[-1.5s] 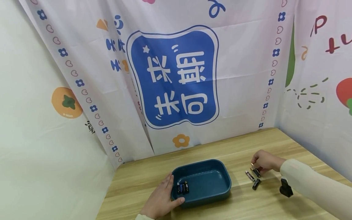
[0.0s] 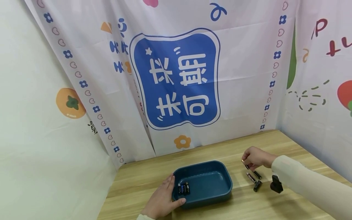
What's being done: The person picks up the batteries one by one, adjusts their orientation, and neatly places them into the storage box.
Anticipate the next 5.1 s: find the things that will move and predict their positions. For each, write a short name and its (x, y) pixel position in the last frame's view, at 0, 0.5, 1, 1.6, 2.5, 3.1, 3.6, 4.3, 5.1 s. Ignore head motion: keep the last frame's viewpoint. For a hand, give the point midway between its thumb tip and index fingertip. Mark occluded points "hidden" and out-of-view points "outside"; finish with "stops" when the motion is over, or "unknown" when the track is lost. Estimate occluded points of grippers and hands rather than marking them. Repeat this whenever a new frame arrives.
black battery with gold tip: (245, 164) (238, 164) (232, 162) (224, 163) (216, 165) (208, 167) (204, 171) (199, 175) (195, 182)
right hand: (238, 163) (231, 163) (225, 161) (217, 161) (209, 163) (201, 165) (198, 169) (192, 173) (188, 180)

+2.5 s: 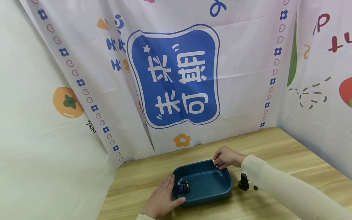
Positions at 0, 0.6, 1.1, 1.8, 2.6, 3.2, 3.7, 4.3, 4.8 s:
black battery with gold tip: (216, 164) (208, 166) (204, 170) (199, 174) (195, 181) (192, 184) (191, 185) stops
right hand: (209, 161) (201, 164) (197, 168) (192, 172) (188, 179) (186, 181) stops

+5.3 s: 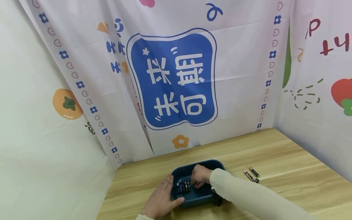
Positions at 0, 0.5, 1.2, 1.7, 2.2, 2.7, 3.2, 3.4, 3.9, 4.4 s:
right hand: (187, 181) (189, 178) (196, 175) (205, 169) (215, 166) (221, 161) (228, 162) (230, 162) (234, 165) (241, 166)

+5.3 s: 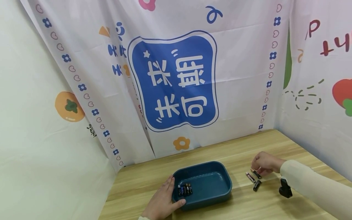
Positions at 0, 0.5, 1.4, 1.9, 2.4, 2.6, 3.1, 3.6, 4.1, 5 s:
black battery with copper end: (256, 174) (256, 174) (251, 175) (251, 174) (250, 173) (250, 173) (249, 167) (244, 167) (238, 166) (225, 167)
right hand: (248, 167) (248, 168) (246, 174) (245, 173) (244, 172) (244, 171) (244, 165) (238, 164) (231, 162) (219, 164)

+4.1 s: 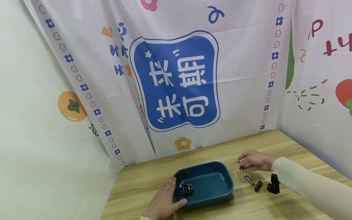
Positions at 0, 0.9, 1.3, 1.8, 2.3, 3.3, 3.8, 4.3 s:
black battery with copper end: (240, 166) (227, 167) (224, 167) (199, 183) (199, 183) (199, 183) (194, 183) (193, 184)
right hand: (233, 162) (220, 164) (218, 165) (214, 165) (205, 170) (194, 181) (189, 185) (189, 186)

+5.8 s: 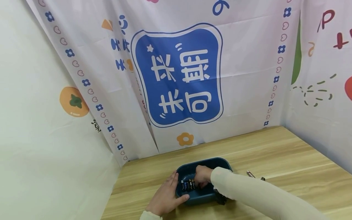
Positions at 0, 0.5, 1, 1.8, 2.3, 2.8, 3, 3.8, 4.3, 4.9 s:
right hand: (190, 182) (190, 182) (191, 180) (201, 171) (210, 168) (226, 168) (233, 168) (247, 166) (247, 170) (244, 174)

